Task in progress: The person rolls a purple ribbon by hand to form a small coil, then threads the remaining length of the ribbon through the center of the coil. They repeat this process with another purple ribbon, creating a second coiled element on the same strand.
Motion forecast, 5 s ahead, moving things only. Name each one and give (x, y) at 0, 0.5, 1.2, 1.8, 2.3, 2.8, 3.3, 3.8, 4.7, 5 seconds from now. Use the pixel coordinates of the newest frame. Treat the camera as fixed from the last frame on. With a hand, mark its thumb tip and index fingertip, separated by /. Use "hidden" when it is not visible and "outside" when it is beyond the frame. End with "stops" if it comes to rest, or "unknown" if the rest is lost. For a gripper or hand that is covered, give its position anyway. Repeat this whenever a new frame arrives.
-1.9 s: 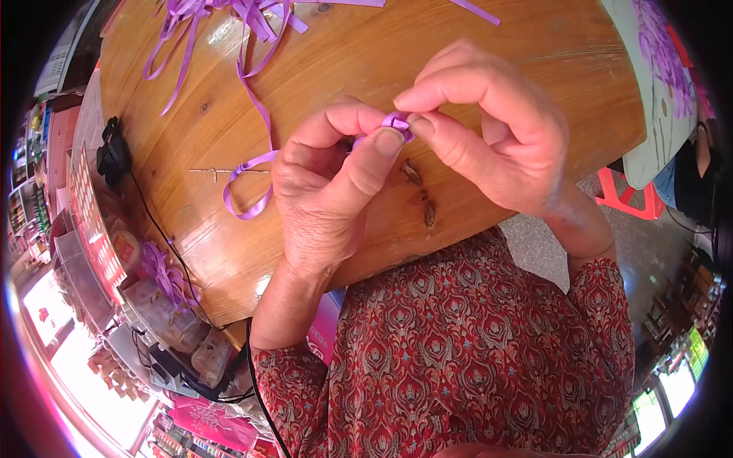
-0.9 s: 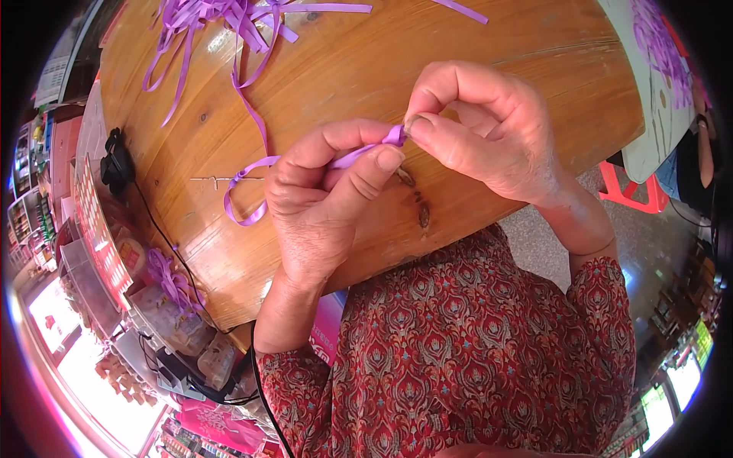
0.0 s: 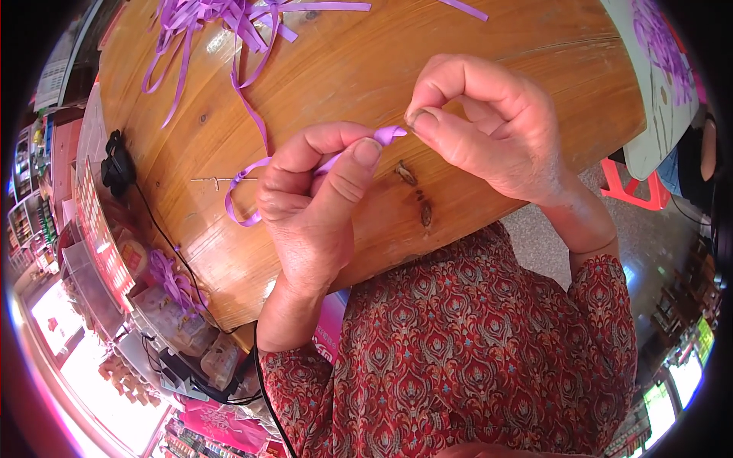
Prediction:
left hand: (367, 150)/(361, 133) (368, 153)/(361, 132) (375, 154)/(367, 132) (372, 155)/(365, 132) (385, 153)/(387, 141) (375, 152)/(373, 144) (362, 147)/(357, 140) (362, 156)/(357, 151) (358, 136)/(354, 125) (373, 133)/(363, 112)
right hand: (425, 120)/(419, 116) (416, 138)/(415, 114) (424, 128)/(423, 119) (423, 130)/(420, 100) (426, 162)/(408, 127) (439, 147)/(435, 119) (448, 153)/(432, 78) (470, 158)/(467, 134) (435, 154)/(417, 143) (422, 150)/(386, 132)

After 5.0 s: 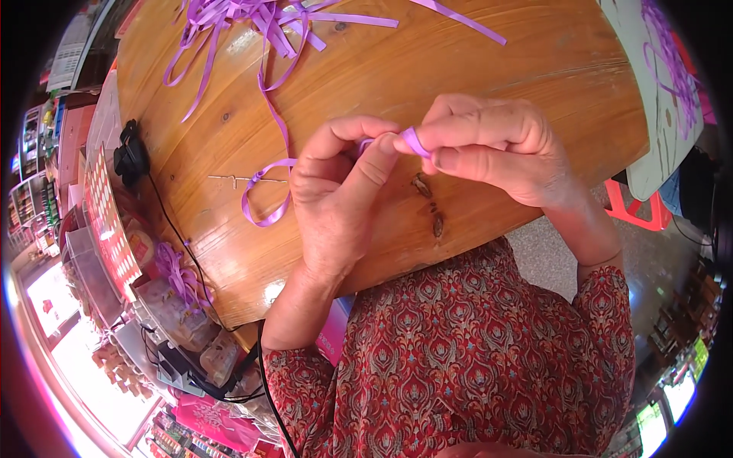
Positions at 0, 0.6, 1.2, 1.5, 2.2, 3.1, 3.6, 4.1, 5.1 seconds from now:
purple ribbon strand: (281, 163) (288, 161) (296, 163) (286, 165) (276, 168) (278, 171) (284, 166) stops
left hand: (396, 145)/(388, 125) (408, 154)/(402, 135) (382, 157)/(382, 150) (372, 159)/(375, 142) (394, 144)/(389, 134) (385, 157)/(381, 132) unknown
right hand: (442, 165)/(411, 147) (425, 149)/(407, 122) (410, 174)/(394, 141) (420, 186)/(394, 159) (420, 150)/(411, 129) (419, 143)/(413, 125) (425, 146)/(424, 139) (438, 124)/(437, 118) (441, 179)/(409, 138)

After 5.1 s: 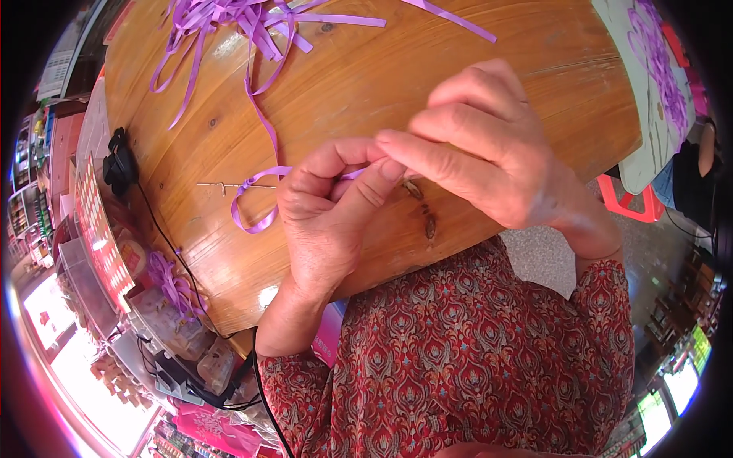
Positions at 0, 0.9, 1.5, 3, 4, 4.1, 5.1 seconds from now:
purple ribbon strand: (274, 171) (278, 165) (275, 161) (258, 162) (264, 170) (265, 169) (270, 165)
left hand: (392, 168)/(387, 150) (399, 172)/(395, 168) (388, 163)/(380, 153) (368, 146)/(359, 139) (385, 143)/(380, 124) (391, 147)/(386, 128) (386, 148)/(388, 143)
right hand: (434, 181)/(401, 140) (465, 168)/(460, 143) (458, 165)/(444, 103) (466, 128)/(459, 98) (417, 151)/(382, 128) (415, 146)/(382, 121) (416, 152)/(381, 125)

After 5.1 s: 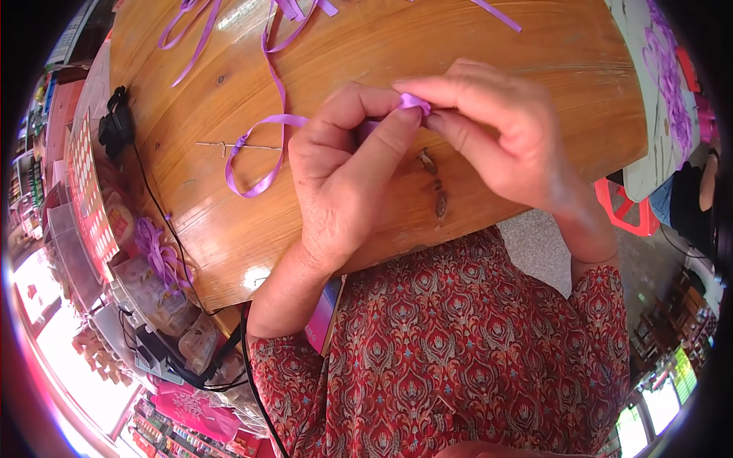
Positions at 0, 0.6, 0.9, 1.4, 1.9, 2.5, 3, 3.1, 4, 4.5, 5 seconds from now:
purple ribbon strand: (282, 118) (275, 118) (277, 118) (276, 134) (275, 127) (282, 124) (285, 125) (286, 125) (283, 117) (280, 116) (300, 112)
left hand: (408, 111)/(411, 107) (406, 110)/(403, 100) (412, 113)/(407, 102) (404, 119)/(402, 94) (406, 119)/(402, 97) (418, 123)/(410, 106) (417, 130)/(417, 113) (411, 128)/(411, 116) (415, 131)/(413, 130) (420, 141)/(421, 128) (251, 158)/(232, 142)
right hand: (437, 121)/(406, 87) (442, 100)/(426, 65) (433, 108)/(433, 91) (437, 98)/(430, 90) (442, 112)/(437, 98) (444, 102)/(446, 100) (458, 98)/(457, 97) (459, 103)/(454, 99) (457, 132)/(455, 109) (473, 111)/(471, 96) (487, 41)/(462, 5)

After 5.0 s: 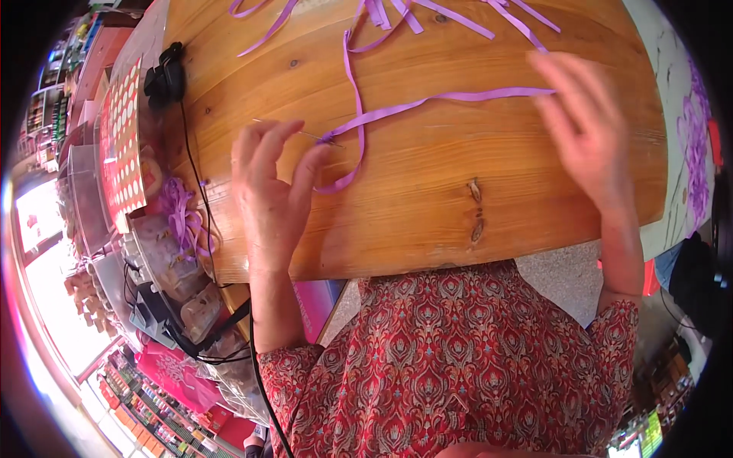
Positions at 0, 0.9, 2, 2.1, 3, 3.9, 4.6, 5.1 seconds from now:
purple ribbon strand: (372, 116) (349, 198) (465, 89) (464, 89) (477, 139) (454, 145) stops
left hand: (313, 146)/(299, 126) (349, 170)/(352, 153) (175, 177)/(178, 169) (175, 178)/(179, 170) (339, 146)/(337, 120) (435, 142)/(450, 116) (442, 135)/(451, 117) (439, 148)/(440, 129)
right hand: (552, 96)/(541, 61) (381, 164)/(353, 142) (687, 137)/(682, 123) (686, 137)/(682, 123) (605, 102)/(594, 67) (476, 137)/(472, 109) (475, 132)/(463, 118) (467, 150)/(452, 122)

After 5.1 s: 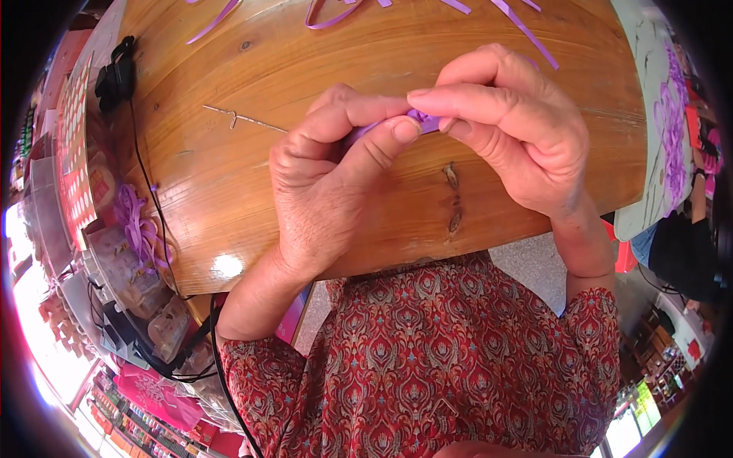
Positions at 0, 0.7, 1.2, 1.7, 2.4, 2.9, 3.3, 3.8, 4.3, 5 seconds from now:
purple ribbon strand: (428, 125) (430, 130) (433, 135) (430, 121) (433, 124) (401, 144) (506, 120) (677, 166) stops
left hand: (409, 130)/(410, 108) (417, 148)/(417, 128) (417, 151)/(416, 136) (418, 159)/(420, 147) (427, 170)/(431, 158) (349, 105)/(387, 94) (309, 82)/(315, 57) (356, 93)/(367, 78) (381, 102)/(385, 86) (412, 123)/(416, 107)
right hand: (443, 131)/(426, 98) (444, 140)/(449, 112) (445, 148)/(448, 122) (448, 154)/(449, 125) (439, 168)/(442, 131) (443, 119)/(434, 97) (563, 120)/(570, 96) unknown

